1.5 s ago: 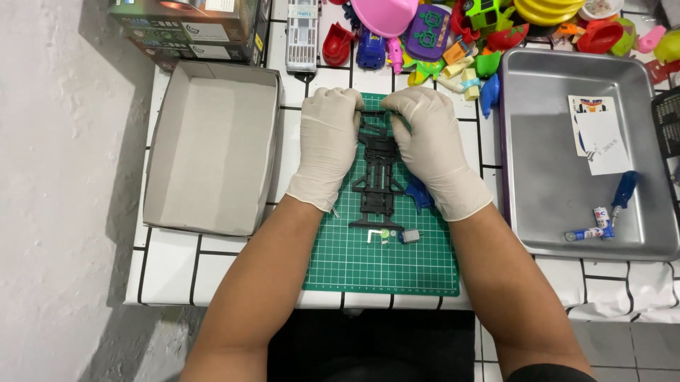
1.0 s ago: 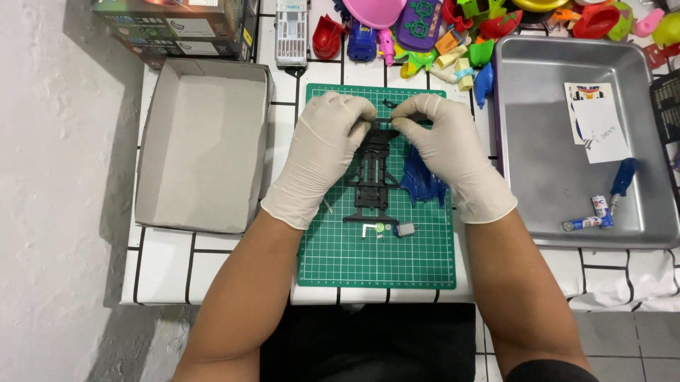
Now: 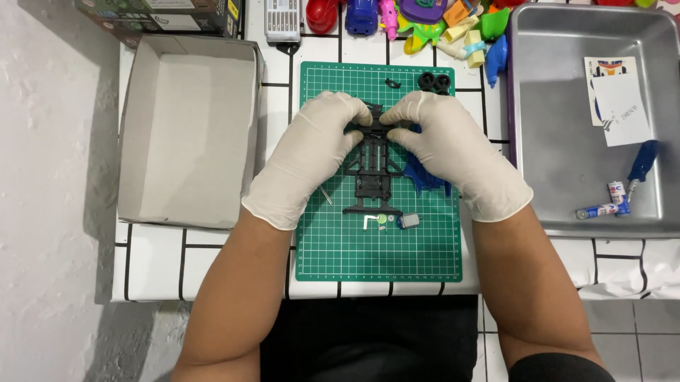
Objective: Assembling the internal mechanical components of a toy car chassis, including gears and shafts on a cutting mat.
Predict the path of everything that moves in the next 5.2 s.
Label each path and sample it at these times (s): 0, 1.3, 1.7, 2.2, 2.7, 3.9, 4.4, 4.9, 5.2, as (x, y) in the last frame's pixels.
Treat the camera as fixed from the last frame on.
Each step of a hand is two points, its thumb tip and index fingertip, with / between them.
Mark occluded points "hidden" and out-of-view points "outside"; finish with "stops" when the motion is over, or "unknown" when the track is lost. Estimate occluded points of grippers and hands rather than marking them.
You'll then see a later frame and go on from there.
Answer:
black toy car chassis: (372, 163) (376, 164) (377, 166) (375, 163) (370, 137) (374, 116) (381, 111) (386, 104) (389, 101)
left hand: (359, 136)/(366, 130) (359, 133)/(365, 126) (360, 123)/(353, 133) (362, 127)/(348, 150) (368, 100)/(359, 105) (359, 82)/(354, 74) (367, 83)/(361, 62) (377, 89)/(370, 54) (374, 96)/(369, 64)
right hand: (392, 134)/(382, 123) (391, 135)/(383, 122) (391, 136)/(382, 125) (390, 134)/(380, 123) (392, 116)/(386, 102) (391, 94)/(401, 80) (398, 91)/(410, 75) (407, 88)/(414, 79) (407, 97)/(417, 86)

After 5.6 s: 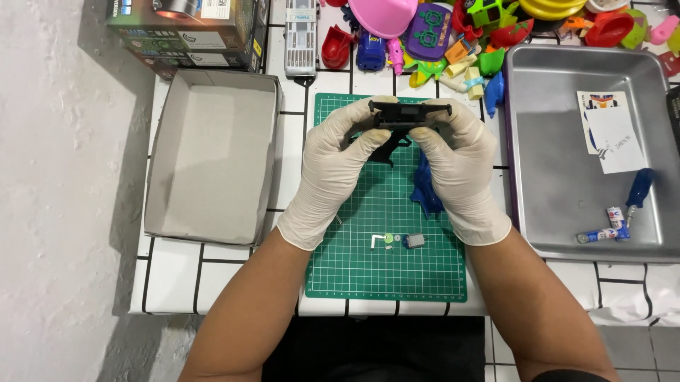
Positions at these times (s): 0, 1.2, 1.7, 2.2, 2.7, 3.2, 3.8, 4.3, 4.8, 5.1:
black toy car chassis: (398, 127) (388, 144) (392, 145) (384, 143) (390, 146) (391, 146) (395, 146) (390, 138) (388, 149) (385, 158)
left hand: (393, 130)/(387, 98) (386, 117)/(382, 112) (393, 121)/(385, 107) (388, 113)/(378, 102) (392, 127)/(383, 107) (388, 119)/(392, 109) (384, 122)/(389, 117) (381, 120)/(375, 106) (373, 115)/(371, 110) (376, 119)/(374, 116)
right hand: (411, 126)/(422, 115) (407, 132)/(409, 122) (418, 118)/(401, 112) (407, 121)/(413, 104) (403, 122)/(411, 110) (404, 122)/(408, 115) (413, 117)/(410, 120) (403, 128)/(408, 119) (440, 107)/(446, 77) (391, 146)/(389, 102)

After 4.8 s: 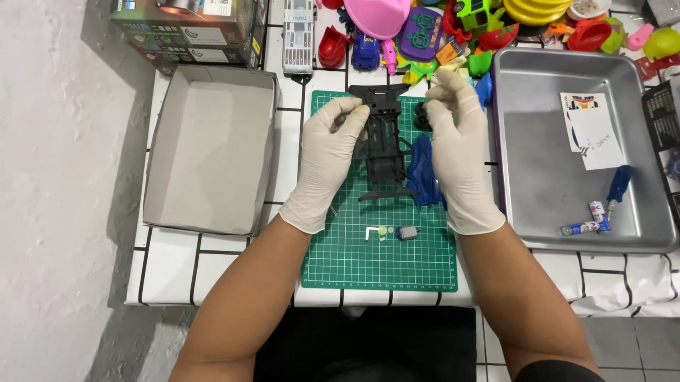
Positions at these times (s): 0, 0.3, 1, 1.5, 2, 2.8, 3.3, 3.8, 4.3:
black toy car chassis: (382, 142) (379, 151) (372, 154) (369, 151) (372, 151) (376, 155) (375, 157) (376, 161) (373, 172)
left hand: (368, 109)/(366, 105) (371, 114)/(369, 111) (371, 114)/(368, 113) (363, 116)/(365, 114) (364, 118)/(366, 114) (369, 119)/(371, 115) (369, 121)/(373, 120) (370, 125)/(376, 123) (320, 92)/(309, 72)
right hand: (432, 102)/(437, 73) (385, 139)/(383, 97) (378, 142)/(378, 121) (380, 141)/(377, 122) (383, 140)/(378, 122) (386, 135)/(383, 115) (385, 139)/(378, 113) (389, 139)/(379, 117) (386, 150)/(375, 132)

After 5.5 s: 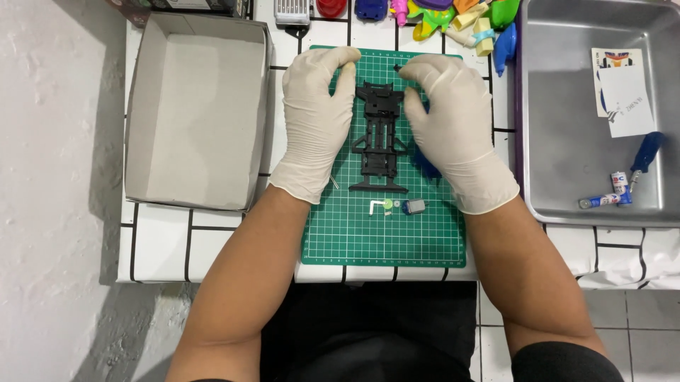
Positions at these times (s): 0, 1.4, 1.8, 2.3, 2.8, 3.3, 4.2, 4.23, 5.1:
left hand: (347, 64)/(360, 57) (348, 78)/(365, 58) (349, 76)/(364, 60) (348, 74)/(366, 69) (365, 64)/(334, 101) (357, 57)/(343, 107) (361, 50)/(376, 41) (361, 49)/(377, 41) (402, 83)/(403, 81)
right hand: (414, 88)/(401, 72) (427, 98)/(403, 73) (425, 97)/(399, 73) (418, 88)/(405, 79) (433, 60)/(449, 94) (427, 68)/(422, 74) (437, 57)/(428, 44) (436, 58)/(427, 44) (437, 60)/(432, 59)

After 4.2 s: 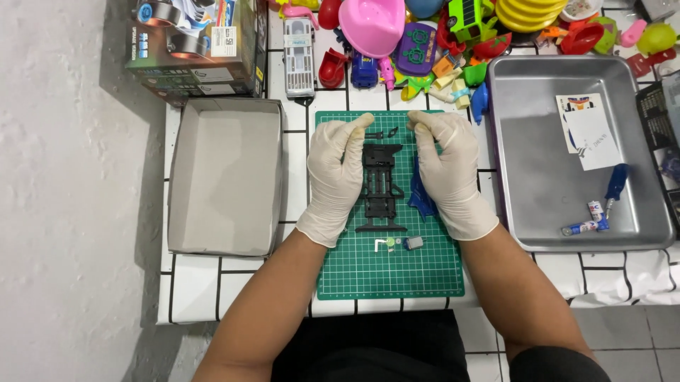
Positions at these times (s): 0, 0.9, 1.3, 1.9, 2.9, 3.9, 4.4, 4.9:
left hand: (358, 129)/(370, 120) (392, 152)/(394, 150) (387, 152)/(385, 159) (356, 142)/(368, 149) (306, 167)/(340, 117) (315, 130)/(327, 119) (322, 148)/(332, 153) (327, 144)/(344, 141)
right hand: (419, 125)/(411, 116) (419, 131)/(415, 131) (425, 131)/(420, 130) (430, 133)/(417, 135) (431, 133)/(417, 136) (458, 121)/(445, 117) (449, 119)/(457, 124) (447, 115)/(454, 143)

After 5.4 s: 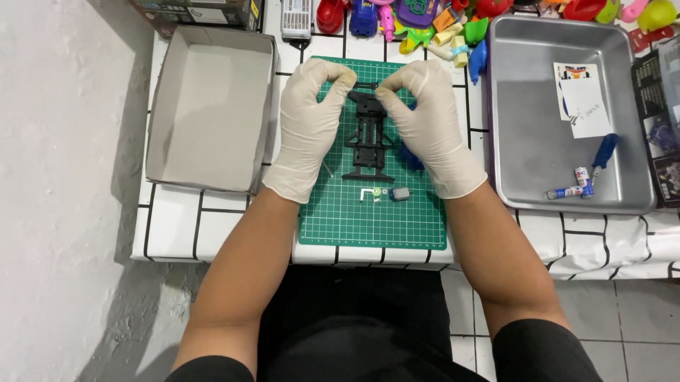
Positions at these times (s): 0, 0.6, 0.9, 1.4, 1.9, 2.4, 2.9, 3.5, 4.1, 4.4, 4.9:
thin metal axle shaft: hidden (317, 158) (317, 158) (321, 161) (317, 158) (323, 148) (319, 149) (458, 47) (470, 46) (455, 55) (404, 66)
black toy wheel: (419, 75) (419, 75) (419, 75) (419, 75) (419, 75) (419, 75) (419, 75) (419, 75) (422, 76) (422, 69) (376, 59)
left hand: (351, 74)/(352, 80) (322, 191)/(309, 151) (326, 192)/(313, 152) (329, 194)/(314, 153) (330, 193)/(316, 157) (329, 192)/(315, 155) (328, 192)/(315, 156) (406, 119)/(409, 111) (424, 92)/(408, 82) (422, 78)/(419, 59) (388, 64)/(379, 37)
right hand: (378, 90)/(382, 94) (328, 160)/(337, 159) (329, 160)/(340, 154) (330, 163)/(341, 155) (328, 161)/(338, 157) (335, 152)/(341, 153) (339, 153)/(343, 158) (463, 53)/(466, 53) (468, 60)/(465, 52) (458, 61)/(450, 56) (412, 73)/(403, 67)

